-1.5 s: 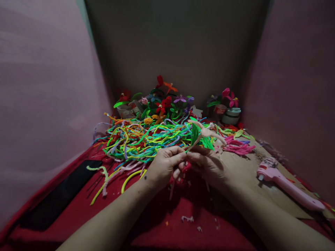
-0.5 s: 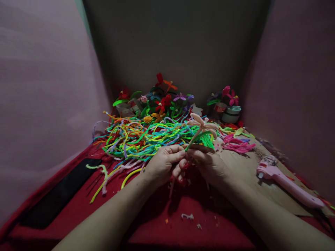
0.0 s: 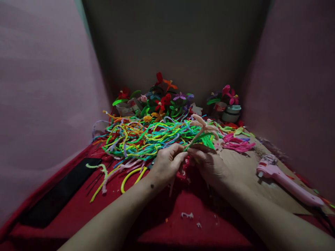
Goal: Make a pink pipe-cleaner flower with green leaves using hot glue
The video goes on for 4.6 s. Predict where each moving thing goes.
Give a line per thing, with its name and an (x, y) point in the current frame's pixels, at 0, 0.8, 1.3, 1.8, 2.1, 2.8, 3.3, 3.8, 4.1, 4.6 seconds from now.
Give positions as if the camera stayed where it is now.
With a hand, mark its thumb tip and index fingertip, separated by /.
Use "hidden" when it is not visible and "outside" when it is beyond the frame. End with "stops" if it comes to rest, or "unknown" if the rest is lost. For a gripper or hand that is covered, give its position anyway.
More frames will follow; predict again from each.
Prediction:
pale pink pipe-cleaner flower with green leaf: (199, 134) (199, 136) (199, 135) (199, 136) (197, 133) (198, 133) (199, 132) (190, 140) (187, 142) (183, 140)
tape roll with white perforated core: hidden hidden (196, 163) (197, 162) (197, 161) (197, 160) (198, 161) (194, 169) hidden hidden
right hand: (189, 150)/(189, 153) (187, 153)/(185, 155) (188, 154)/(191, 149) (188, 152)/(187, 150) (188, 152)/(186, 149) (190, 152)/(189, 151) (190, 153)/(188, 152) (182, 161)/(182, 161) (179, 164)/(178, 163) (179, 166)/(176, 168)

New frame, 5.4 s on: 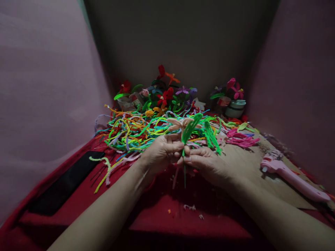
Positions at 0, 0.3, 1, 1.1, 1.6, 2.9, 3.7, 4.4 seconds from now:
pale pink pipe-cleaner flower with green leaf: (186, 133) (187, 131) (183, 138) (182, 138) (181, 137) (193, 138) (193, 138) (195, 136)
scissors with red and yellow handles: hidden hidden hidden hidden hidden (140, 190) (155, 177) (174, 192)
tape roll with white perforated core: hidden hidden (196, 167) (196, 166) hidden hidden (196, 159) (197, 158)
left hand: (187, 145)/(188, 139) (190, 148)/(186, 143) (186, 150)/(182, 155) (185, 149)/(181, 154) (187, 150)/(186, 152) (144, 192)/(143, 182) (163, 185)/(164, 175) (187, 197)/(179, 187)
right hand: (185, 159)/(181, 163) (185, 154)/(183, 161) (186, 161)/(185, 170) (185, 160)/(184, 169) (185, 159)/(185, 162) (189, 156)/(187, 157) (189, 153)/(187, 154) (190, 153)/(189, 153)

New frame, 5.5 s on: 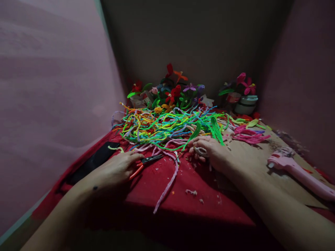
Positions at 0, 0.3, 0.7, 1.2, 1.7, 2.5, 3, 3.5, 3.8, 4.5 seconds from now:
pale pink pipe-cleaner flower with green leaf: (195, 132) (195, 133) (196, 132) (196, 132) (206, 124) (192, 114) (190, 114) (193, 131) stops
scissors with red and yellow handles: (145, 163) (140, 162) (144, 156) (142, 147) stops
tape roll with white perforated core: (201, 151) (201, 151) (201, 151) (203, 149) (205, 146) (225, 154) (242, 161) (221, 161) (218, 163) (220, 164)
long light pink pipe cleaner: (171, 181) (171, 181) (171, 181) (169, 176) (176, 138) hidden hidden (176, 137) stops
right hand: (195, 146)/(190, 146) (194, 147)/(189, 146) (194, 147)/(185, 142) (191, 150)/(181, 143) (198, 140)/(189, 131) (206, 137)/(198, 132) (239, 152)/(228, 145) (223, 167)/(223, 141) (212, 175)/(221, 143) (212, 179)/(226, 142)

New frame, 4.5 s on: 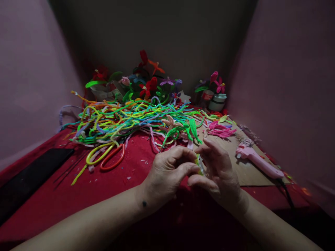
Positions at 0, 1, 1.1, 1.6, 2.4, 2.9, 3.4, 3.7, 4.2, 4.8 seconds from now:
pale pink pipe-cleaner flower with green leaf: (172, 130) (172, 130) (172, 130) (172, 130) (172, 130) (172, 129) (171, 122) (168, 106) (179, 114) (164, 128)
tape roll with white perforated core: (200, 165) (203, 167) (204, 167) (202, 167) (216, 159) hidden hidden hidden (223, 163) (223, 163)
left hand: (198, 166)/(200, 163) (200, 169)/(197, 164) (201, 170)/(196, 156) (193, 161)/(192, 168) (191, 167)/(187, 174) (167, 144)/(161, 149) (165, 134)/(162, 141) (159, 126)/(156, 134) (176, 137)/(169, 143) (171, 137)/(165, 138)
right hand: (193, 183)/(206, 141) (193, 185)/(213, 143) (193, 185)/(213, 144) (190, 186)/(209, 143) (210, 156)/(206, 152) (203, 151)/(200, 150) (170, 134)/(165, 133) (172, 134)/(171, 129) (174, 129)/(170, 132) (164, 145)/(159, 152)

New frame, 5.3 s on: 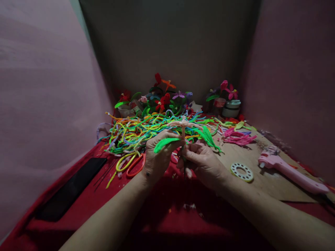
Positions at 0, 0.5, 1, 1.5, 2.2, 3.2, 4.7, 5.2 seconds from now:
pale pink pipe-cleaner flower with green leaf: (181, 137) (184, 134) (194, 130) (193, 128) (183, 132) (189, 134) (193, 130) (192, 130)
scissors with red and yellow handles: (132, 161) (132, 161) (132, 161) (132, 161) (132, 161) (132, 161) (124, 147) (132, 150)
left hand: (184, 141)/(183, 143) (173, 139)/(176, 132) (153, 123)/(160, 124) (173, 134)/(176, 133) (179, 134)/(175, 147) (146, 136)/(144, 144) (121, 145)/(122, 138) (132, 151)/(131, 148)
right hand: (182, 149)/(181, 158) (182, 150)/(186, 158) (190, 141)/(191, 147) (191, 141)/(189, 148) (184, 150)/(185, 153) (188, 148)/(188, 153) (191, 144)/(191, 149) (191, 144)/(190, 148)

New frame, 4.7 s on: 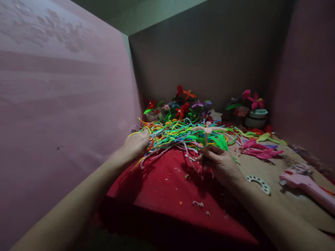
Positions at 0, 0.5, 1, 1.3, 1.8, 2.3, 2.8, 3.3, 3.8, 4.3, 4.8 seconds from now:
pale pink pipe-cleaner flower with green leaf: (206, 137) (205, 137) (203, 139) (202, 139) (202, 140) stops
scissors with red and yellow handles: (150, 145) (156, 148) (177, 156) (180, 155) (180, 157) (179, 157) (179, 159) (171, 153) (164, 174) stops
left hand: (148, 144)/(148, 138) (156, 149)/(155, 147) (170, 157)/(172, 155) (172, 157)/(174, 154) (170, 158)/(175, 154) (168, 162)/(173, 160) (169, 164)/(173, 163) (162, 159)/(166, 158) (160, 165)/(158, 165) (141, 161)/(142, 164) unknown
right hand: (202, 149)/(203, 153) (202, 149)/(203, 153) (201, 151)/(201, 155) (200, 150)/(200, 154) (200, 150)/(199, 156) (200, 150)/(200, 154) (198, 153)/(199, 159) stops

